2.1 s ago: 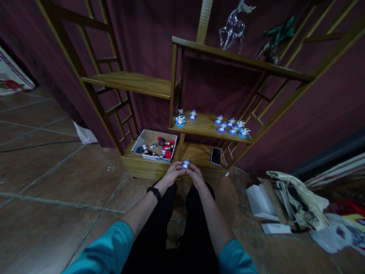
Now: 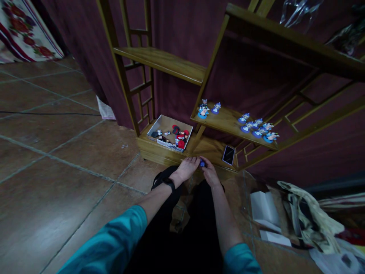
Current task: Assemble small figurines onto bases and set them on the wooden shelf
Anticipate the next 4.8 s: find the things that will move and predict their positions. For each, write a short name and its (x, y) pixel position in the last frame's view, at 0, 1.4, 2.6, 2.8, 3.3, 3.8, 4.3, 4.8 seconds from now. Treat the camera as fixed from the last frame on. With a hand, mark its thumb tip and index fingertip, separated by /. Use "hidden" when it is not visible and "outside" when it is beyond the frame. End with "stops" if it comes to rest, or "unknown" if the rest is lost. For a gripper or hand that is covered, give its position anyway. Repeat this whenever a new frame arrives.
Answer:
small purple and white figurine with round base: (202, 163) (199, 156) stops

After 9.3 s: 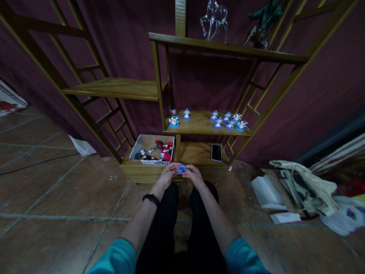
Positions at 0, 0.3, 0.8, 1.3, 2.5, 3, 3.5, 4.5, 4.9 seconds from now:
small purple and white figurine with round base: (181, 169) (182, 169) (183, 171) (182, 173) (184, 167) (184, 167) (187, 168) (186, 175) (186, 174)
left hand: (180, 170)/(180, 166) (180, 168)/(181, 166) (181, 169)/(182, 168) (182, 170)/(181, 171) (184, 172)/(183, 168) (184, 172)/(183, 167) (186, 176)/(186, 169) (183, 180)/(182, 173) (183, 179)/(183, 172)
right hand: (185, 169)/(184, 169) (186, 169)/(184, 168) (186, 170)/(184, 167) (185, 172)/(182, 169) (185, 172)/(183, 169) (185, 171)/(185, 168) (187, 177)/(187, 170) (184, 184)/(183, 177) (185, 183)/(183, 176)

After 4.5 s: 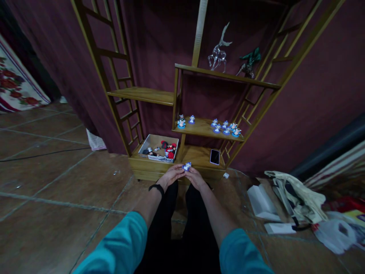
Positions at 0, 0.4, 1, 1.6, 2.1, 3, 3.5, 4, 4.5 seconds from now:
small purple and white figurine with round base: (187, 167) (187, 166) (187, 161) (186, 160) (185, 159) (181, 156) (185, 159) stops
left hand: (184, 171)/(184, 166) (185, 170)/(185, 165) (186, 166)/(186, 161) (186, 166)/(186, 161) (186, 166)/(186, 160) (182, 162)/(180, 157) (185, 164)/(185, 159) (185, 162)/(184, 158) (184, 165)/(185, 162)
right hand: (186, 172)/(185, 167) (186, 171)/(185, 167) (187, 167)/(186, 162) (187, 166)/(187, 161) (186, 164)/(186, 161) (182, 160)/(182, 156) (186, 164)/(187, 159) stops

